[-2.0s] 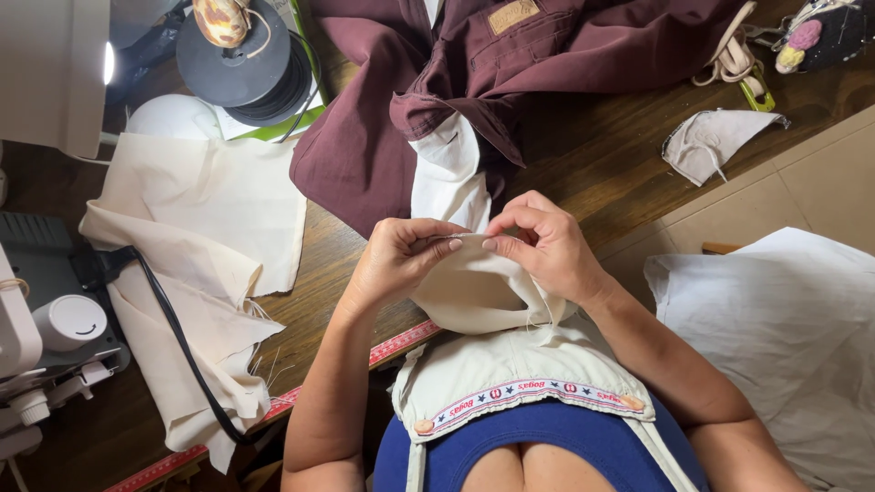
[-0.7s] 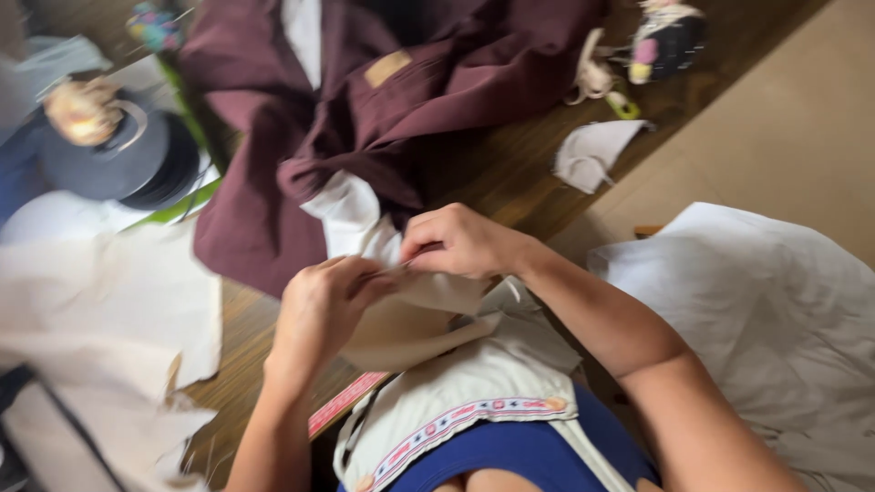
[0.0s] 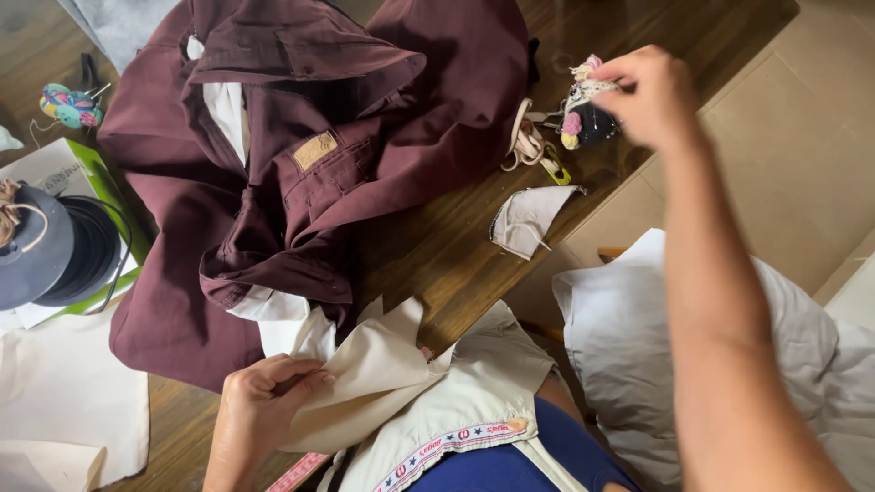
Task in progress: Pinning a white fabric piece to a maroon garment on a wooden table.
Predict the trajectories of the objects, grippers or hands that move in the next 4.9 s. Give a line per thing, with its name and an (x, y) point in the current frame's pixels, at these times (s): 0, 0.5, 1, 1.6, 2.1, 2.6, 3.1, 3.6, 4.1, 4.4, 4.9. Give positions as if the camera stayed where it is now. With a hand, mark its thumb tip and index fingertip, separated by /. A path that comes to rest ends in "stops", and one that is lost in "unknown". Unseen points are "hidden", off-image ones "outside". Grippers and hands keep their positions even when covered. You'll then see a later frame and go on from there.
cream fabric piece: (366, 376) (375, 365) (354, 388) (329, 429) (318, 438) (324, 443) (325, 437) (334, 428) (348, 421) (344, 423) (308, 434)
left hand: (331, 384)/(327, 374) (338, 371)/(333, 368) (330, 378)/(326, 362) (316, 394)/(324, 376) (309, 391)/(316, 376) (321, 400)/(322, 384) (329, 398)/(332, 383) (317, 402)/(317, 412) (318, 420)/(321, 417) (306, 406)/(307, 403) (283, 386)/(282, 382)
right hand: (589, 98)/(587, 80) (598, 65)/(599, 53) unknown

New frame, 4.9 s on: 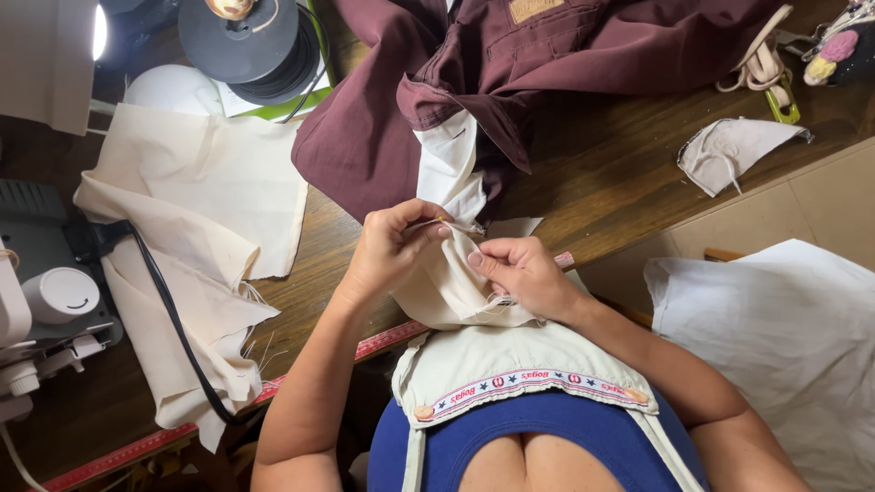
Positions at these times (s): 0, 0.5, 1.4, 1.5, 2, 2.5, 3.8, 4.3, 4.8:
cream fabric piece: (454, 280) (455, 281) (475, 279) (477, 278) (484, 283) (494, 263) (480, 277) stops
left hand: (449, 226)/(448, 223) (446, 231)/(448, 228) (476, 230)/(472, 234) (477, 231)/(473, 230) (487, 234)/(487, 228) (484, 227)/(482, 224) (484, 234)/(483, 226) (484, 240)/(482, 232) (477, 240)/(477, 233)
right hand: (472, 255)/(466, 265) (472, 241)/(475, 225) (490, 233)/(493, 219) (492, 232)/(495, 220) (499, 236)/(499, 220) (773, 71)/(786, 62) (524, 224)/(523, 223) (503, 211)/(511, 213) (503, 214)/(513, 219)

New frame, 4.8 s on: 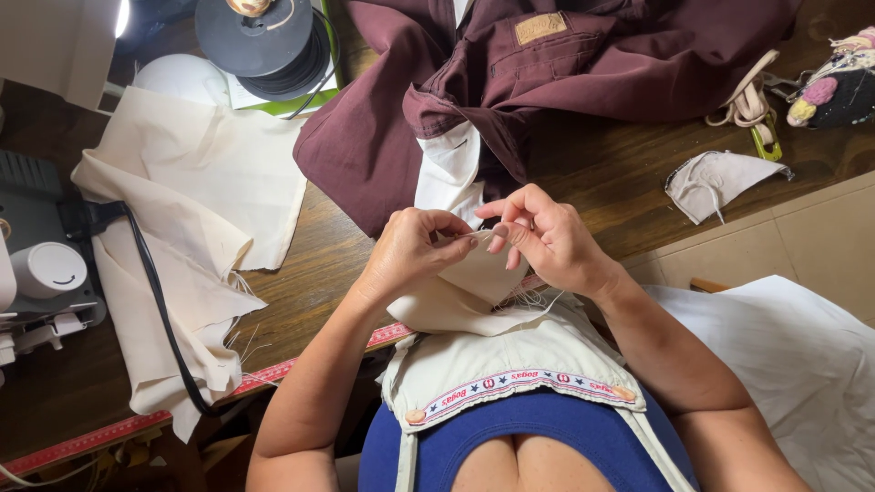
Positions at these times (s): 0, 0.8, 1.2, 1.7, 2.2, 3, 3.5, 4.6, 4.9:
cream fabric piece: (465, 287) (468, 285) (469, 285) (473, 286) (471, 288) (541, 288) (533, 275) (613, 220) (636, 210)
maroon garment with white pocket lining: (492, 79) (492, 79) (492, 79) (492, 79) (492, 79) (492, 79) (490, 59) (524, 42) (536, 36)
left hand: (468, 244)/(469, 238) (475, 246)/(477, 239) (480, 249)/(480, 241) (484, 242)/(483, 235) (443, 267)/(445, 256) (589, 228)/(606, 187) (511, 172)/(499, 145) unknown
right hand: (495, 220)/(504, 226) (487, 220)/(494, 221) (485, 214)/(493, 219) (488, 243)/(487, 231) (499, 273)/(504, 238) (637, 193)/(646, 174) (581, 249)/(587, 233) (643, 247)/(629, 235) (657, 248)/(657, 211)

